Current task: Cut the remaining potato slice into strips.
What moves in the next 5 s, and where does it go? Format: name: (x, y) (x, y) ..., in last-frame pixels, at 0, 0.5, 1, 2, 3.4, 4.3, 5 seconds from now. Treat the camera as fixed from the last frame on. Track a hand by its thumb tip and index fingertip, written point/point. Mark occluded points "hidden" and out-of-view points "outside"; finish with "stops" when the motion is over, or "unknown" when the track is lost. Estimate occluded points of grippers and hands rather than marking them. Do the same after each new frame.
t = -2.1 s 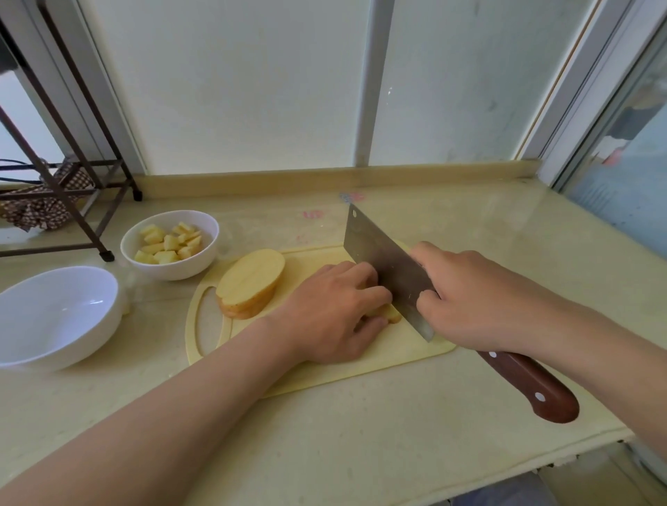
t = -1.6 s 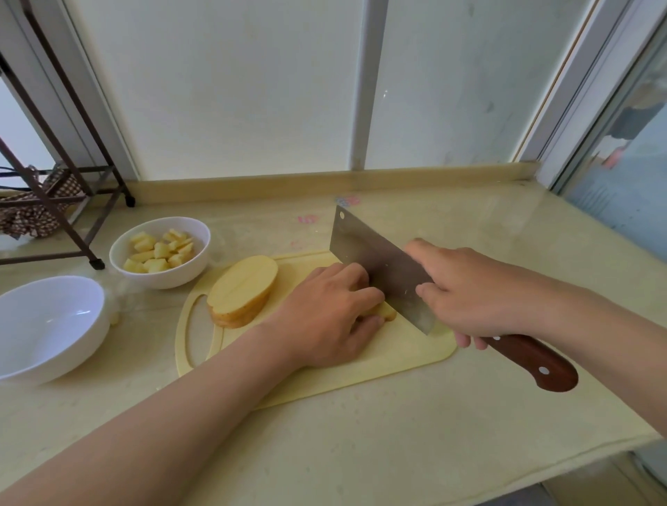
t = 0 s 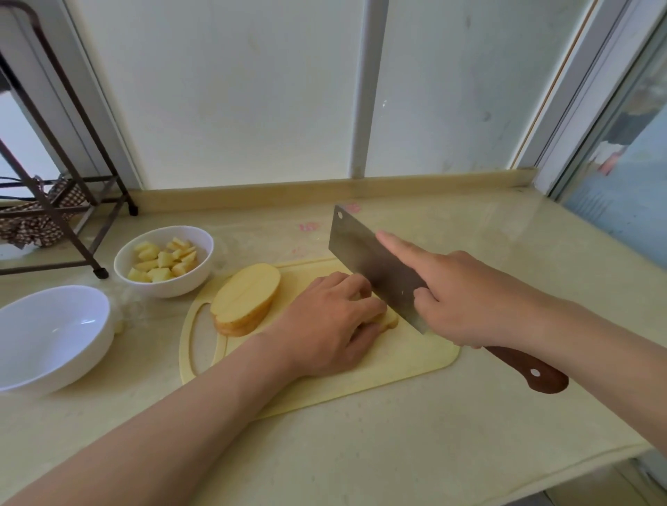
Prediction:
cleaver with wooden handle: (390, 272) (391, 284) (386, 283) (366, 268) (380, 281) (374, 282) (376, 287)
left hand: (379, 323)/(378, 314) (381, 322)/(384, 309) (378, 324)/(381, 313) (384, 323)/(387, 314) (380, 324)/(374, 319) (378, 324)/(371, 320) (372, 322)/(357, 327)
right hand: (420, 280)/(371, 220) (414, 298)/(371, 232) (410, 300)/(366, 238) (392, 284)/(343, 225) (414, 300)/(350, 231) (405, 306)/(346, 236) (407, 309)/(350, 235)

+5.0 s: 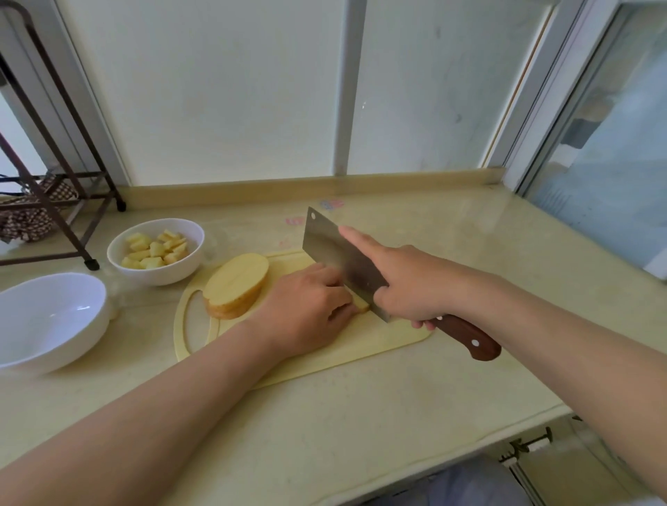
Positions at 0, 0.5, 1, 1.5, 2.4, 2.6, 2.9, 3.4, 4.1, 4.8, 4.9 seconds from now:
cleaver with wooden handle: (359, 269) (359, 265) (362, 274) (363, 279) (350, 272) (353, 267) (360, 266) (352, 272) (348, 277) (341, 273) (349, 268)
left hand: (355, 302)/(342, 309) (352, 301)/(344, 307) (353, 302)/(348, 306) (353, 301)/(348, 306) (354, 302)/(350, 305) (343, 301)/(338, 309) (341, 300)/(331, 310) stops
right hand: (386, 288)/(334, 222) (391, 279)/(332, 216) (392, 290)/(335, 225) (395, 295)/(333, 236) (378, 290)/(323, 230) (384, 275)/(330, 218) (392, 279)/(334, 216) (386, 285)/(325, 227) (378, 290)/(318, 232) (371, 287)/(319, 228) (383, 279)/(331, 218)

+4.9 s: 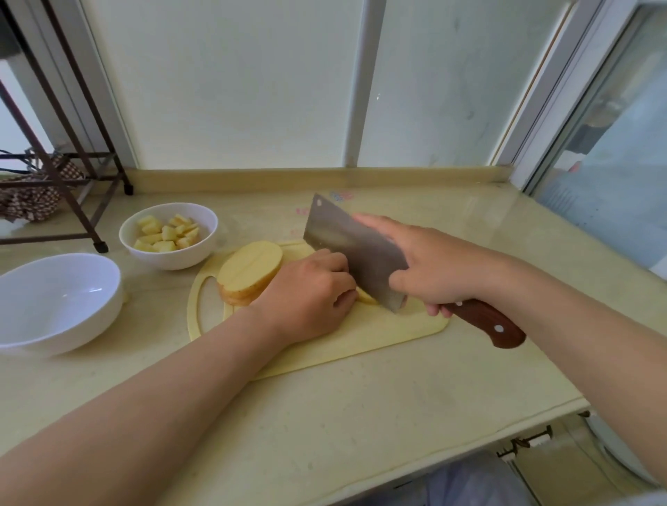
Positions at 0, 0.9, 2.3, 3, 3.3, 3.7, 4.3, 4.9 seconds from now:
cleaver with wooden handle: (367, 258) (395, 257) (392, 264) (386, 255) (380, 255) (381, 255) (400, 254) (390, 263)
potato slice cut into strips: (362, 294) (362, 294) (362, 281) (361, 283) (359, 283) (357, 280) (364, 279) (365, 291)
left hand: (354, 288)/(344, 295) (363, 290)/(352, 246) (364, 294)/(359, 257) (368, 316)/(332, 308) (355, 317)/(332, 295) (353, 305)/(330, 290) (360, 301)/(361, 268) (364, 301)/(364, 291)
right hand: (401, 270)/(350, 206) (426, 273)/(376, 211) (412, 287)/(397, 212) (416, 269)/(372, 206) (408, 270)/(362, 209) (408, 266)/(366, 206) (428, 268)/(389, 203) (421, 275)/(366, 217)

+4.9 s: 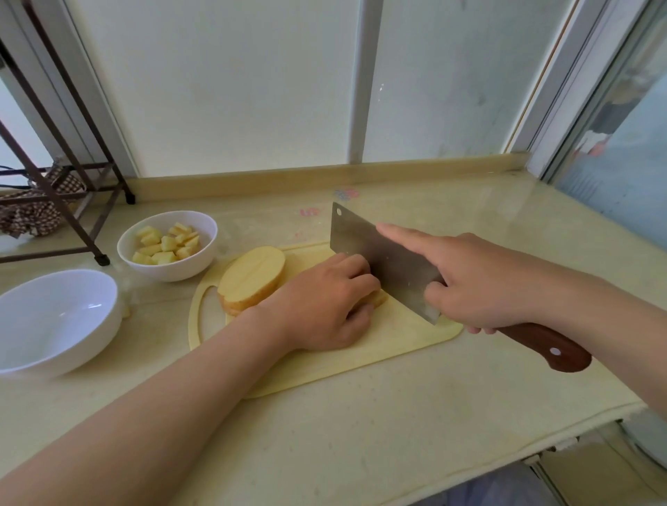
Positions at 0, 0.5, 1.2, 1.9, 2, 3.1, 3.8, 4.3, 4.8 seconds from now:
cleaver with wooden handle: (398, 267) (372, 256) (375, 256) (386, 276) (371, 266) (367, 251) (373, 275) (346, 262) (355, 266)
left hand: (372, 307)/(372, 295) (369, 308)/(374, 298) (366, 302)/(358, 308) (368, 304)/(361, 307) (367, 303)/(361, 307) (352, 307)/(350, 313) (353, 308)/(351, 312) (350, 307)/(351, 313) (344, 309)/(340, 318)
right hand: (431, 279)/(370, 219) (403, 274)/(349, 216) (412, 269)/(353, 209) (418, 291)/(359, 229) (401, 284)/(347, 223) (401, 264)/(346, 200) (408, 285)/(346, 223) (379, 279)/(320, 220) (392, 280)/(329, 216)

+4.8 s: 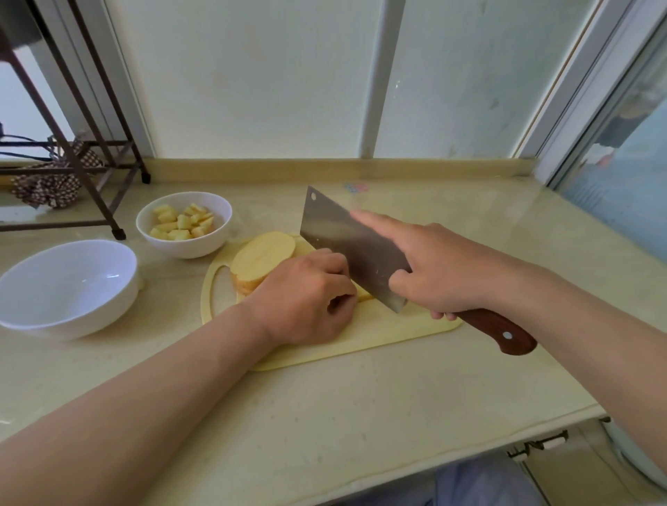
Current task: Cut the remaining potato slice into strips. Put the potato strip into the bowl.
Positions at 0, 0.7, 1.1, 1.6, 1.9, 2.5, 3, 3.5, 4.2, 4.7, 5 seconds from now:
cleaver with wooden handle: (365, 254) (384, 275) (357, 265) (381, 266) (391, 265) (370, 273) (359, 269) (444, 274) (421, 284) (404, 286) (411, 281)
potato slice cut into strips: (361, 292) (361, 292) (361, 292) (361, 292) (361, 292) (361, 292) (361, 292) (361, 292) (409, 271) (416, 260) (426, 255)
left hand: (351, 295)/(346, 304) (351, 294)/(343, 302) (351, 296)/(345, 302) (347, 294)/(337, 302) (339, 292)/(327, 299) (337, 295)/(330, 303) (336, 295)/(331, 302) (340, 292)/(332, 283) (381, 267)/(361, 234) (397, 259)/(377, 249) (402, 251)/(391, 242)
right hand: (400, 269)/(343, 204) (421, 288)/(359, 222) (388, 281)/(331, 218) (416, 279)/(356, 216) (424, 278)/(364, 210) (405, 287)/(342, 221) (393, 278)/(340, 215) (465, 296)/(444, 234) (434, 300)/(418, 243) (399, 300)/(385, 258) (408, 301)/(389, 255)

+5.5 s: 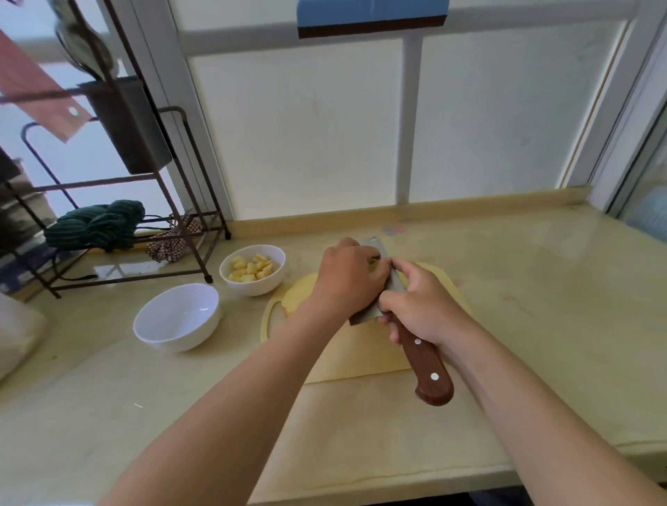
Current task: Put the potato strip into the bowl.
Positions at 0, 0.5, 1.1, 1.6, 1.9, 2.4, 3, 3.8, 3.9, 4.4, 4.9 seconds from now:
cleaver with wooden handle: (389, 288) (274, 272) (286, 274) (302, 271) (311, 274) (314, 272) (363, 268) (416, 289) (429, 292) (412, 317) (423, 312)
potato slice cut into strips: (372, 265) hidden hidden hidden hidden (250, 266) stops
left hand: (386, 256)/(381, 260) (285, 239)/(290, 243) (286, 239)/(287, 245) (280, 243)/(281, 251) (277, 245)/(280, 245) (245, 217)/(256, 213) (291, 241)/(300, 236) (343, 266)/(373, 273) (347, 278)/(361, 278) (372, 293)/(383, 280) (396, 292)/(406, 276)
right hand: (383, 302)/(374, 261) (281, 278)/(270, 244) (296, 276)/(298, 244) (318, 272)/(309, 248) (331, 271)/(316, 251) (336, 271)/(320, 249) (384, 279)/(375, 246) (438, 310)/(430, 269) (451, 314)/(441, 270) (423, 334)/(420, 286) (421, 330)/(412, 296)

